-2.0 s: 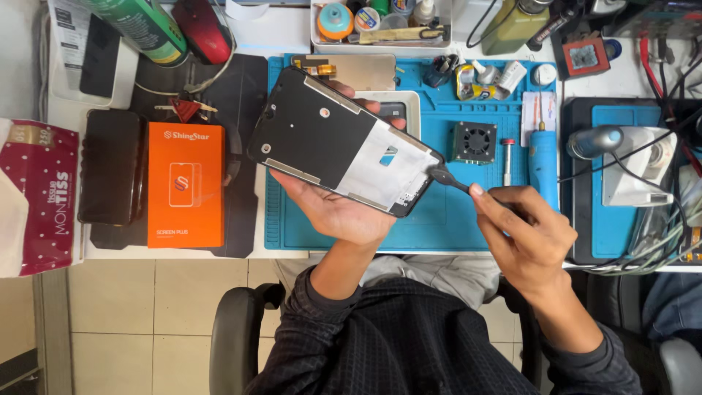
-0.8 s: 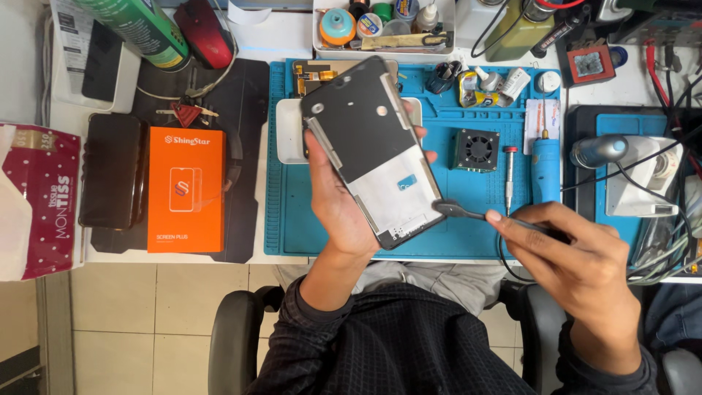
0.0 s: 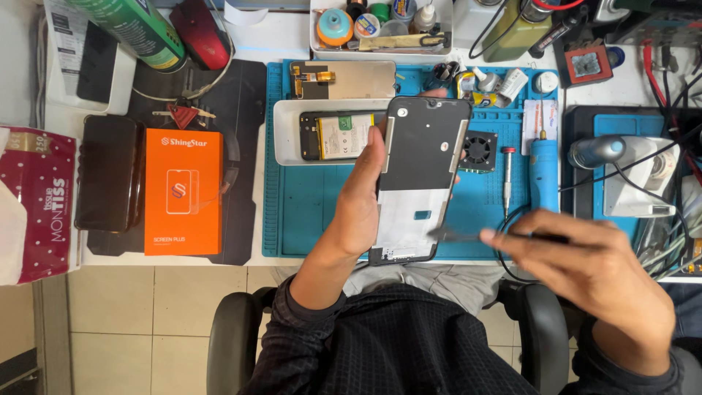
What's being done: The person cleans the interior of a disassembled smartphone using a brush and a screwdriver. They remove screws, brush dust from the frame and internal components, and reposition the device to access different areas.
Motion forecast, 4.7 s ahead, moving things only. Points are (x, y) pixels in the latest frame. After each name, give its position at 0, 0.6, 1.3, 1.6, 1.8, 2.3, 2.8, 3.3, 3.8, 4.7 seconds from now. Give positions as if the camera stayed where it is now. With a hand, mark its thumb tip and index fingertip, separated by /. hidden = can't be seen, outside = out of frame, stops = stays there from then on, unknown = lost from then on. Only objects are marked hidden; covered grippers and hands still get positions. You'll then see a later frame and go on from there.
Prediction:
black and silver phone frame: (419, 182) (435, 213) (434, 222) (439, 232) (442, 231) (465, 230) (467, 235) (449, 234) (394, 205) (392, 207)
black and red toothbrush: (510, 237) (557, 206) (590, 188) (580, 227) (591, 219) (597, 192) (593, 193) (593, 205) (487, 169) (460, 184)
left hand: (372, 127)/(438, 113) (397, 149)/(469, 133) (407, 162)/(478, 161) (404, 194)/(475, 168) (407, 208)/(472, 175) (443, 251)/(480, 190) (456, 258)/(473, 189) (422, 242)/(471, 178) (351, 195)/(376, 136) (384, 236)/(355, 166)
right hand: (514, 258)/(491, 232) (560, 232)/(538, 197) (586, 207)/(583, 167) (589, 260)/(570, 227) (575, 237)/(581, 203) (505, 193)/(505, 187) (485, 191)/(491, 183) (494, 188)/(494, 193) (464, 173)/(479, 149) unknown

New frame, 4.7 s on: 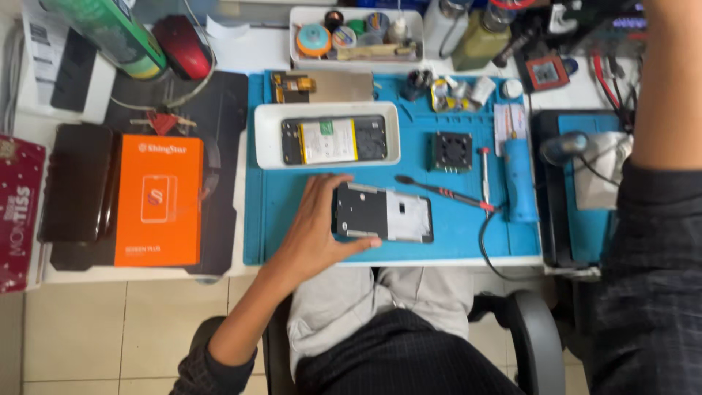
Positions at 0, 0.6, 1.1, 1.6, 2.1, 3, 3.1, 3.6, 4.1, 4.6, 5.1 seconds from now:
black and silver phone frame: (384, 214) (383, 217) (401, 224) (411, 217) (408, 219) (407, 221) (407, 220) (405, 220) (406, 217) (403, 216) (398, 214)
red and black screwdriver: hidden hidden hidden (564, 201) (512, 236) (515, 238) (514, 237) (472, 225) (464, 222) (447, 221) (432, 217)
left hand: (377, 244)/(345, 175) (372, 257)/(355, 192) (384, 257)/(369, 198) (393, 251)/(381, 189) (387, 252)/(378, 197) (385, 254)/(377, 200) (384, 255)/(377, 200) (382, 255)/(377, 199) (378, 254)/(378, 194) (372, 255)/(359, 177) (369, 255)/(359, 180)

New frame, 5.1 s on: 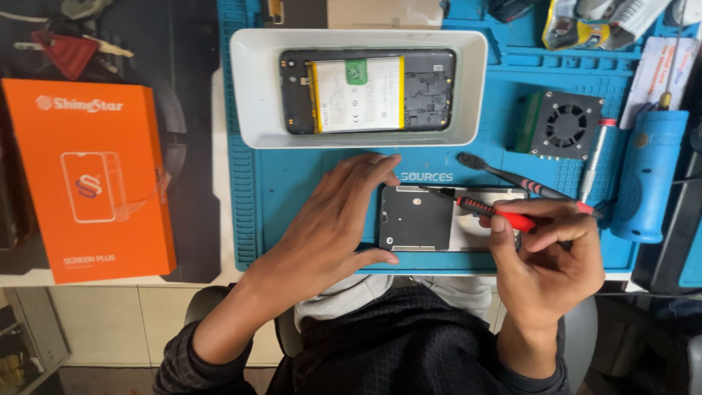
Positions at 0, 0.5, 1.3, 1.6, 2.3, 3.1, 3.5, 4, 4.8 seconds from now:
black and silver phone frame: (451, 218) (445, 220) (444, 223) (445, 224) (455, 220) (452, 230) stops
red and black screwdriver: (494, 213) (466, 210) (460, 208) (457, 217) (455, 233) (536, 281) (521, 274) (521, 272) (523, 278)
left hand: (396, 266)/(395, 157) (394, 264)/(394, 162) (394, 267)/(392, 163) (395, 268)/(393, 165) (400, 266)/(398, 165) (390, 272)/(412, 201) (388, 273)/(410, 202) (386, 275)/(408, 203) (388, 274)/(405, 180)
right hand: (506, 219)/(542, 240) (479, 213)/(510, 235) (462, 211)/(497, 224) (460, 220)/(496, 234) (461, 239)/(498, 259) (523, 275)/(538, 288) (504, 269)/(515, 280) (504, 267)/(517, 276) (517, 258)/(540, 263)

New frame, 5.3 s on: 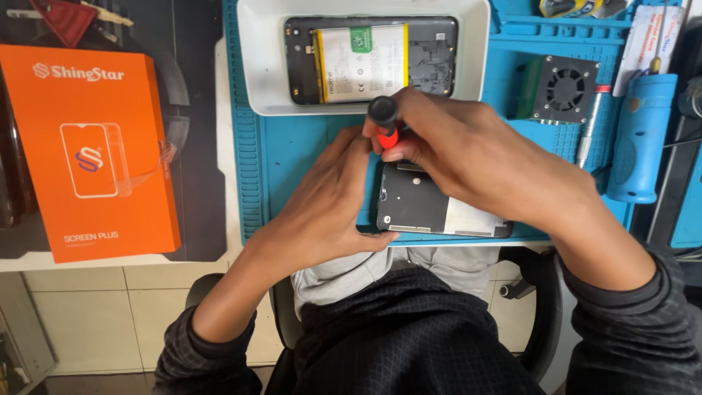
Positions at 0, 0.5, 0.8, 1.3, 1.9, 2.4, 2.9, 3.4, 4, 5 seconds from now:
red and black screwdriver: (387, 134) (382, 131) (377, 137) (413, 143) (508, 145) (547, 134) (557, 147) (567, 135) (558, 135) (524, 160)
left hand: (397, 236)/(377, 123) (393, 236)/(377, 133) (392, 238)/(376, 133) (391, 234)/(380, 116) (388, 235)/(393, 110) (383, 241)/(405, 150) (384, 238)/(408, 166) (383, 239)/(407, 166) stops
right hand: (389, 151)/(395, 128) (383, 148)/(380, 121) (387, 150)/(381, 126) (437, 158)/(427, 136) (516, 162)/(516, 138) (535, 154)/(558, 128) (541, 165)/(560, 136) (552, 147)/(568, 112) (551, 148)/(569, 125) (522, 176)/(532, 143)

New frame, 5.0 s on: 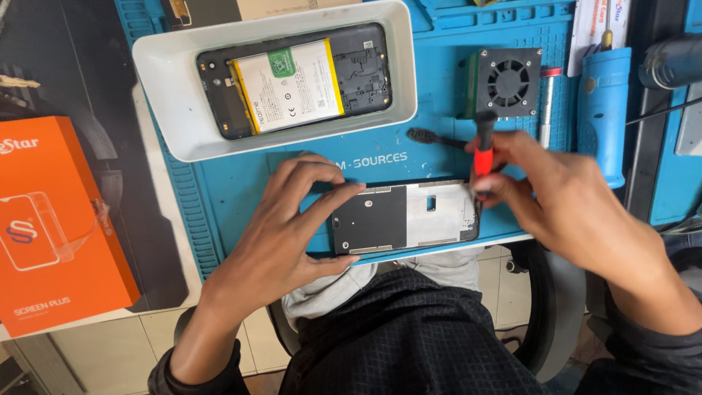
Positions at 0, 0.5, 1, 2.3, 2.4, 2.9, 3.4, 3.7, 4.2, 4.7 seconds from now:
black and silver phone frame: (406, 216) (409, 215) (410, 217) (417, 225) (416, 222) (415, 226) (413, 226) (412, 226) (405, 225) (404, 225)
red and black screwdriver: (483, 160) (505, 152) (510, 194) (528, 251) (508, 247) (505, 243) (482, 247) (485, 250) (483, 249) (471, 248)
left hand: (351, 268)/(360, 189) (354, 266)/(361, 189) (354, 266)/(363, 194) (361, 263)/(366, 209) (362, 261)/(366, 206) (359, 263)/(366, 209) (344, 266)/(366, 215) (343, 268)/(365, 214) (339, 272)/(357, 211) (338, 271)/(355, 211)
right hand: (484, 176)/(487, 141) (500, 180)/(510, 143) (500, 210)/(521, 172) (523, 241)/(547, 240) (506, 242)/(532, 237) (498, 235)/(522, 235) (479, 243)/(504, 237) (480, 240)/(505, 238) (470, 242)/(497, 237) (457, 242)/(484, 237)

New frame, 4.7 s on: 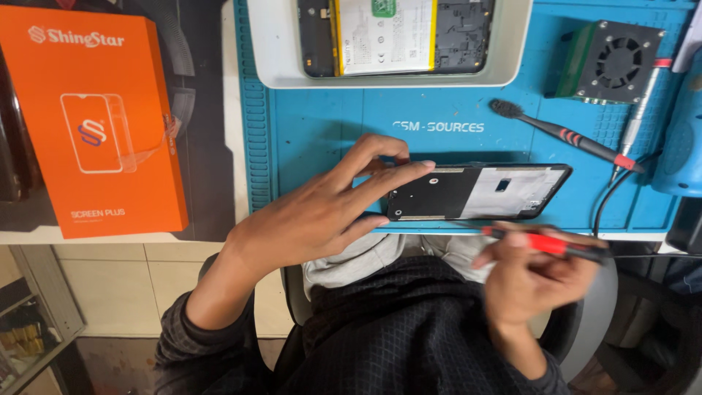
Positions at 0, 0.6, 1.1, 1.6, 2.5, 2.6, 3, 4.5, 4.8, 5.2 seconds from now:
red and black screwdriver: (526, 238) (508, 240) (472, 245) (433, 274) (430, 262) (429, 272) (428, 277) stops
right hand: (513, 229)/(542, 229) (500, 230)/(528, 235) (466, 236)/(497, 240) (417, 260)/(425, 252) (423, 262)/(426, 252) (426, 262)/(424, 254) stops

